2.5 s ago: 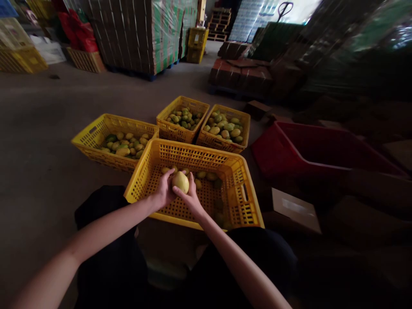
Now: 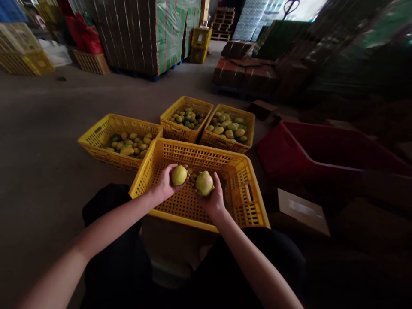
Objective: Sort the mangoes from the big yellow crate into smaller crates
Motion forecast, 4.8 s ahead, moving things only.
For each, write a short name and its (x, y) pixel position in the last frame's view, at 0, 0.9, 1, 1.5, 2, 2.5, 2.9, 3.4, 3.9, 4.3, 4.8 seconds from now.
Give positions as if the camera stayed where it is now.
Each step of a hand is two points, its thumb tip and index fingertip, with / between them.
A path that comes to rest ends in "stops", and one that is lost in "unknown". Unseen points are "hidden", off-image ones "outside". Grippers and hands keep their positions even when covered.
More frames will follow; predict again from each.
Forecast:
small yellow mango: (179, 175) (179, 179) (178, 179) (179, 175) (179, 175) (179, 174) (178, 172) (175, 170) (169, 167) (173, 169) (174, 172)
large yellow-green mango: (204, 183) (205, 188) (206, 188) (203, 183) (203, 186) (202, 184) (202, 184) (194, 188) (200, 187) (208, 184) (212, 181)
left hand: (178, 166)/(184, 166) (176, 169)/(182, 169) (175, 169)/(180, 169) (176, 167)/(180, 168) (177, 168)/(188, 168) (179, 168)/(190, 169) (174, 164)/(185, 166) (172, 162)/(181, 161) (165, 159)/(174, 155) (168, 158)/(177, 154) (176, 165)/(181, 164)
right hand: (211, 173)/(201, 173) (212, 178)/(205, 180) (212, 177)/(207, 178) (206, 176)/(202, 175) (203, 173)/(199, 176) (204, 176)/(198, 174) (206, 174)/(200, 175) (193, 175)/(190, 177) (201, 173)/(197, 176) (214, 170)/(209, 170) (217, 171)/(214, 172)

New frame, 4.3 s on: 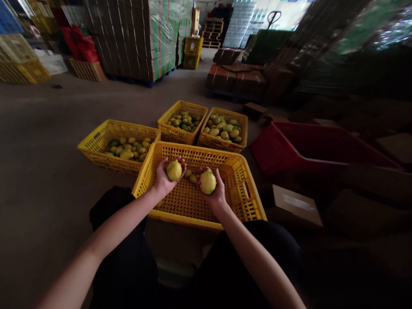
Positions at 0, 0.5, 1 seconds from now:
small yellow mango: (174, 170) (175, 172) (187, 131)
left hand: (169, 159)/(177, 156) (176, 166)/(181, 165) (178, 116)/(183, 119)
right hand: (212, 169)/(208, 169) (215, 170)/(212, 170) (205, 176)/(204, 178)

